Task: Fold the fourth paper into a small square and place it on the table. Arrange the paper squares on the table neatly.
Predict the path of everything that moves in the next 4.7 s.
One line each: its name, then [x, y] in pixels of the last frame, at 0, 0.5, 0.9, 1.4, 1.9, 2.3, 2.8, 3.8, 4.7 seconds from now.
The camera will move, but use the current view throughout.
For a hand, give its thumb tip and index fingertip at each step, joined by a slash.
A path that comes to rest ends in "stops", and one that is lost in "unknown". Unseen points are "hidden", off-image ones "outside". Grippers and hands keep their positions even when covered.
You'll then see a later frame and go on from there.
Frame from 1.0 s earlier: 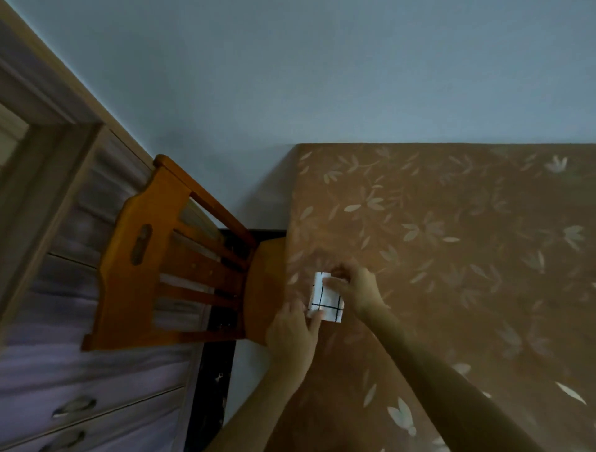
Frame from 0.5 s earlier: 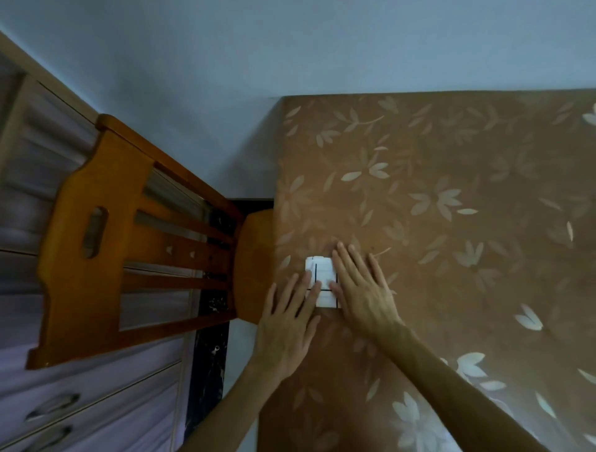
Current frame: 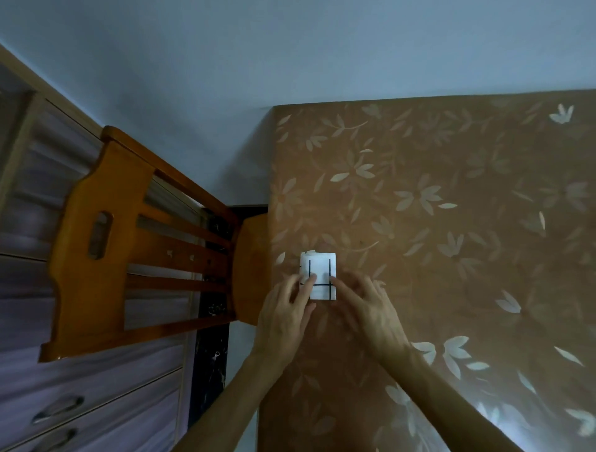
folded white grid-pattern paper: [319, 276] [295, 243] [296, 244] stops
left hand: [311, 304]/[309, 278] [285, 266]/[286, 248] [295, 284]/[291, 256] [290, 348]/[291, 324] outside outside outside outside outside
right hand: [337, 300]/[334, 276] [291, 271]/[300, 253] [309, 284]/[306, 266] [363, 349]/[348, 323] outside outside outside outside outside

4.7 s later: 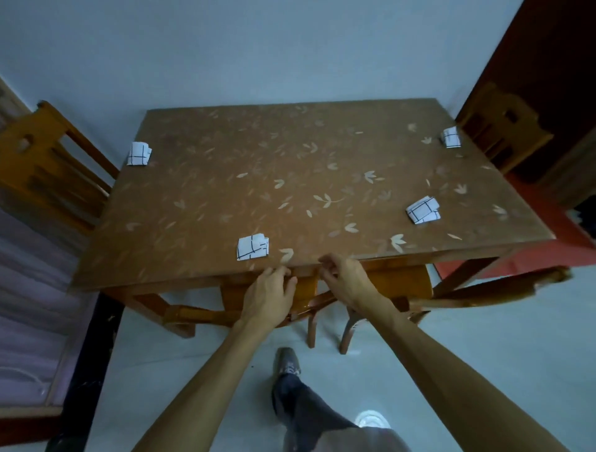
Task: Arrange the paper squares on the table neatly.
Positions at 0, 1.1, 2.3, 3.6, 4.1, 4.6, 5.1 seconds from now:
folded white grid-pattern paper: [423, 211] [423, 211] [406, 223] [403, 231] stops
left hand: [295, 274]/[291, 272] [445, 219]/[443, 212] [405, 230]/[401, 221] [572, 225]/[564, 227] [550, 187]/[551, 186] [498, 158]/[513, 157] [455, 136]/[446, 134]
right hand: [323, 265]/[319, 260] [493, 222]/[481, 214] [417, 231]/[412, 236] outside [588, 185]/[574, 183] [529, 148]/[519, 149] [486, 123]/[476, 125]

